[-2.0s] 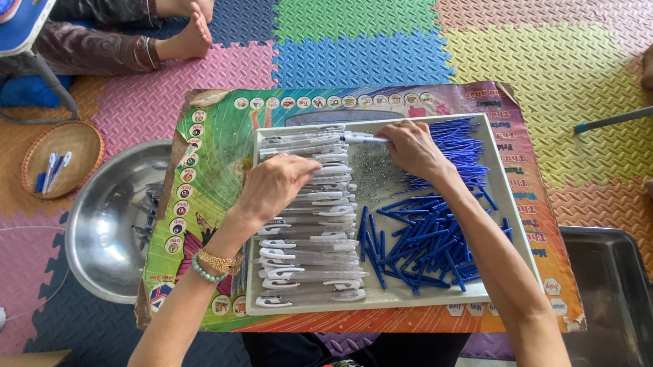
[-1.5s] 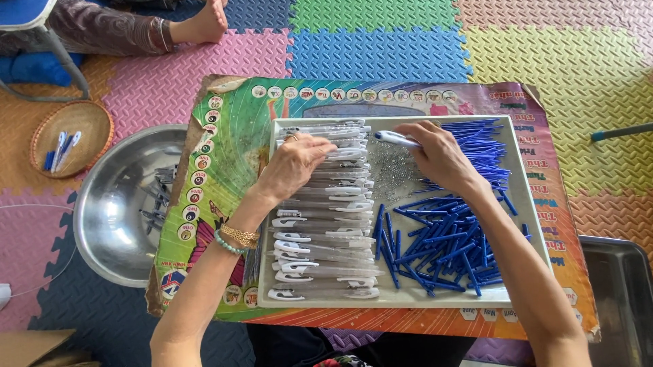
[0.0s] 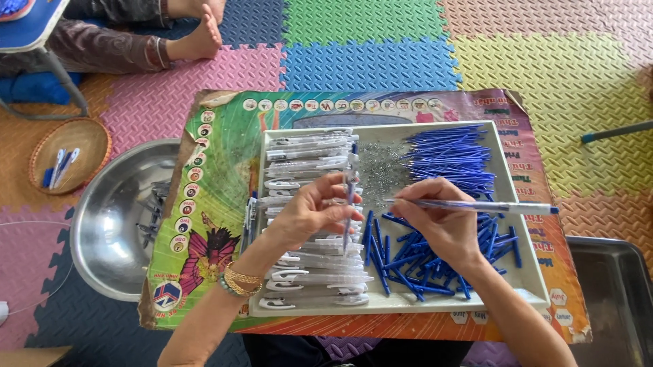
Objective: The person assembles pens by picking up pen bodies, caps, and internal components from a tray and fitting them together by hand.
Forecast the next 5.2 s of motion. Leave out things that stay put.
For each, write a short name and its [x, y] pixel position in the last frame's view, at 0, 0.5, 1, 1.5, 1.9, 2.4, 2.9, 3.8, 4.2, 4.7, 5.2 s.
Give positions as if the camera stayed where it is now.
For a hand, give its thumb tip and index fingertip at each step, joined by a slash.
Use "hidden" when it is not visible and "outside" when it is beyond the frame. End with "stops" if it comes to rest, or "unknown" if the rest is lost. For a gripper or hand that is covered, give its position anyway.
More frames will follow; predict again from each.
white and blue click pen: [477, 207] [464, 214] [451, 230] [454, 227] [491, 226] [468, 158] [469, 197] [464, 151] [466, 159] [477, 149] [472, 152]
clear pen with white clip: [350, 199] [372, 213] [369, 221] [368, 225] [364, 227] [364, 263] [349, 211] [340, 163] [379, 179] [343, 175] hidden
blue pen plunger: [355, 149] [387, 170] [382, 172] [383, 176] [388, 179] [414, 199] hidden hidden hidden hidden hidden
thin blue ink refill: hidden hidden hidden hidden hidden hidden hidden [419, 167] [433, 181] hidden hidden
left hand: [353, 209]/[358, 177] [377, 228]/[379, 193] [377, 233]/[377, 199] [374, 235]/[375, 202] [374, 237]/[380, 204] [374, 274]/[392, 220] [351, 215]/[359, 206] [351, 163]/[356, 165] [379, 185]/[383, 181] [347, 180]/[356, 165] [302, 223]/[301, 200]
right hand: [395, 205]/[401, 197] [385, 205]/[386, 200] [378, 210]/[384, 210] [377, 213]/[386, 214] [405, 204]/[404, 219] [440, 167]/[427, 191] [463, 205]/[467, 184] [448, 170]/[445, 170] [447, 168]/[442, 174] [478, 156]/[479, 143] [471, 160]/[472, 151]

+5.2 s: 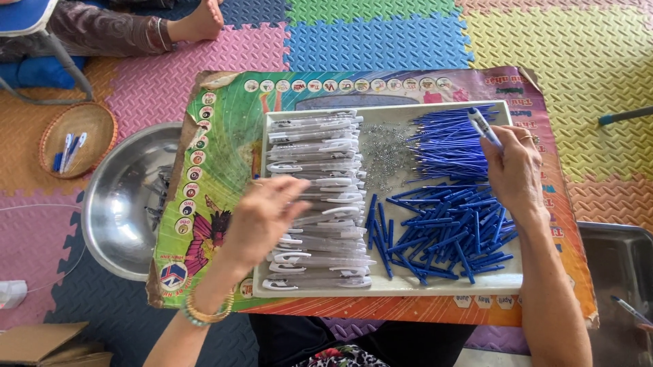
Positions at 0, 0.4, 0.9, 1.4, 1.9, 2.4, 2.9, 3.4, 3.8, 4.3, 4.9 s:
white and blue click pen: [487, 131] [484, 136] [563, 148] [475, 197] [473, 209] [468, 222] [515, 237] [473, 170] [467, 181] [431, 153] [474, 155]
clear pen with white clip: hidden [246, 227] [231, 191] [373, 212] [375, 214] [377, 216] [373, 218] [372, 261] [349, 235] [348, 160] [334, 150]
blue pen plunger: hidden hidden [221, 151] [385, 154] [385, 160] [385, 163] [397, 170] [416, 203] hidden hidden hidden
left hand: [307, 205]/[306, 182] [248, 219]/[238, 199] [235, 198]/[232, 174] [376, 212]/[386, 183] [377, 218]/[386, 191] [380, 224]/[385, 196] [378, 224]/[386, 198] [375, 266]/[401, 215] [360, 241]/[380, 192] [386, 172]/[379, 179] [326, 151]/[341, 152]
right hand: [486, 139]/[486, 130] [481, 143]/[482, 140] [520, 135]/[488, 157] [403, 195]/[411, 188] [396, 204]/[405, 198] [395, 209]/[404, 203] [434, 195]/[426, 214] [427, 177]/[417, 198] [459, 202]/[463, 209] [404, 169]/[385, 168] [449, 172]/[444, 169]

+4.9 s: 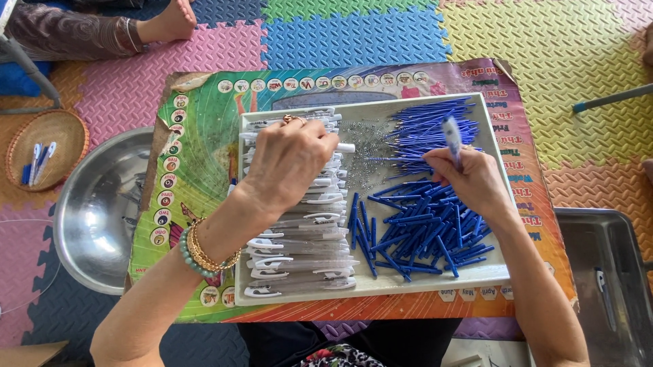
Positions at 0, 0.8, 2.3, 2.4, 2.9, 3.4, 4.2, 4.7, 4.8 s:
white and blue click pen: [454, 145] [445, 167] [537, 151] [531, 160] [482, 181] [456, 220] [435, 263] [438, 203] [451, 183]
clear pen with white clip: [316, 146] [333, 177] hidden hidden hidden hidden hidden hidden hidden
clear pen with white clip: hidden hidden [216, 230] [215, 228] [305, 216] [358, 221] [356, 225] [360, 248] [359, 261]
blue pen plunger: hidden hidden hidden hidden [303, 166] [365, 174] [369, 173] [388, 202] [394, 203]
thin blue ink refill: [398, 159] [400, 174] hidden hidden hidden hidden hidden hidden hidden
left hand: [308, 147]/[323, 148] [368, 193]/[370, 180] [222, 236]/[213, 222] [221, 233]/[212, 223] [312, 225]/[318, 204] [369, 234]/[370, 194] [366, 234]/[366, 199] [368, 261]/[381, 210] [367, 269]/[384, 211]
right hand: [431, 163]/[427, 160] [428, 168]/[423, 169] [489, 136]/[477, 156] [476, 142]/[468, 154] [405, 190]/[407, 184] [379, 217]/[381, 208] [368, 229]/[374, 227] [391, 191]/[386, 196] [396, 181]/[393, 188]

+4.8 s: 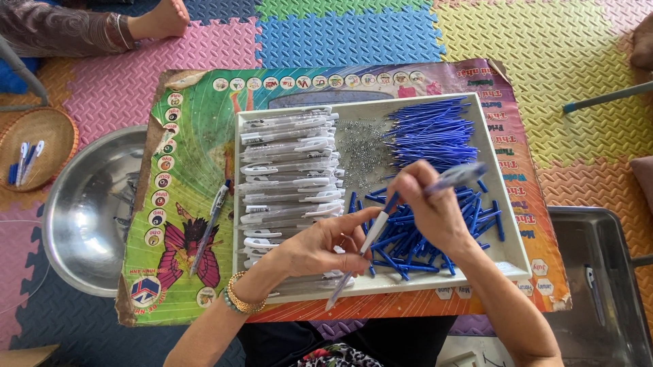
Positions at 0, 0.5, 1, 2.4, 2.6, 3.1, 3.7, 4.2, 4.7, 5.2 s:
white and blue click pen: [449, 180] [450, 201] [421, 152] [474, 149] [505, 142] [505, 137] [527, 155] [521, 176] [465, 214] [461, 217]
clear pen with white clip: [358, 259] [340, 244] [341, 171] [354, 172] [316, 209] [301, 230] hidden hidden hidden hidden
clear pen with white clip: [210, 227] [210, 227] [210, 227] [210, 227] [210, 227] [210, 227] [201, 221] [250, 196] [365, 214] [364, 218]
blue pen plunger: hidden hidden hidden hidden hidden hidden [222, 184] [245, 132] [370, 160] [376, 165]
left hand: [366, 267]/[383, 209] [351, 249]/[369, 202] [379, 175]/[366, 182] [359, 176]/[372, 159] [310, 219]/[324, 192] [292, 236]/[303, 226] [213, 227]/[202, 203] [256, 202]/[264, 187] [363, 223]/[376, 195] [366, 227]/[375, 193]
right hand: [395, 179]/[392, 187] [454, 200]/[446, 183] [391, 173]/[374, 178] [466, 158]/[469, 156] [479, 147]/[474, 160] [476, 143]/[465, 155] [514, 138]/[484, 153] [450, 170]/[445, 172] [386, 209]/[391, 204] [382, 208]/[387, 204]

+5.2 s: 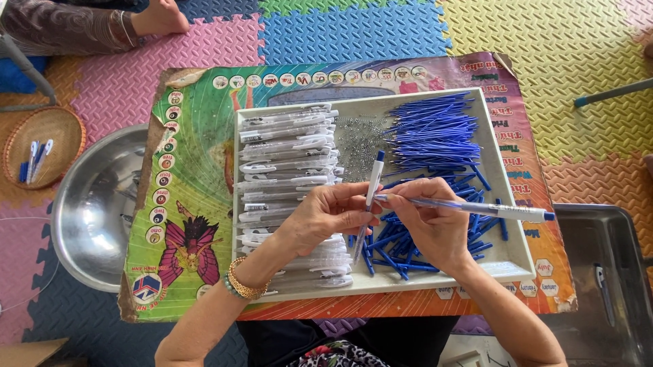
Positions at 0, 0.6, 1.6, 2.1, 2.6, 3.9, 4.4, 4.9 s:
white and blue click pen: [467, 207] [476, 222] [453, 140] [547, 130] [505, 166] [478, 131] [331, 257] [349, 250]
clear pen with white clip: [367, 207] [373, 211] [372, 254] [345, 275] [328, 265] [275, 221] [283, 234] [286, 238]
blue pen plunger: [381, 156] [383, 153] [409, 195] [468, 176] hidden hidden hidden hidden
thin blue ink refill: hidden hidden hidden [421, 214] [410, 188] hidden hidden hidden
left hand: [370, 219]/[380, 184] [378, 220]/[387, 183] [374, 262]/[398, 205] [353, 280]/[390, 234] [338, 268]/[369, 219] [291, 233]/[272, 214] [281, 234]/[245, 206] [262, 234]/[249, 203]
right hand: [387, 198]/[392, 195] [392, 201]/[402, 198] [412, 169]/[408, 188] [497, 149]/[480, 166] [476, 179]/[469, 163] [467, 134]/[478, 114] [350, 241]/[330, 229] [351, 228]/[339, 216]

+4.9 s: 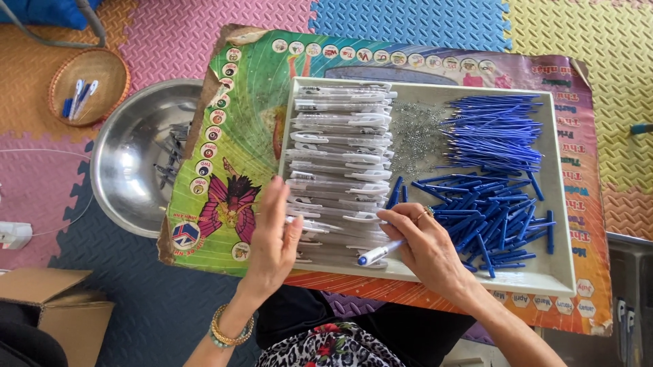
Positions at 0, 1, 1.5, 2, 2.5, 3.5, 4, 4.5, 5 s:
white and blue click pen: [384, 251] [418, 246] [428, 248] [524, 305] [530, 307] [542, 310] [574, 321] [430, 278] [442, 281]
bunch of white and blue pens: hidden hidden hidden [229, 178] [224, 176] [149, 204] [258, 205] [273, 219] [270, 221]
left hand: [299, 219]/[290, 185] [274, 188]/[270, 161] [276, 195]/[273, 165] [237, 159]/[227, 150] [259, 187]/[227, 166] [158, 216]/[155, 214] [262, 222]/[243, 185] [264, 208]/[256, 193] [255, 204]/[249, 189]
right hand: [389, 229]/[378, 215] [413, 221]/[403, 214] [420, 220]/[410, 212] [490, 255]/[485, 251] [517, 267]/[503, 263] [489, 249]/[478, 246] [512, 264]/[497, 259] [457, 248]/[433, 242] [460, 243]/[443, 246]

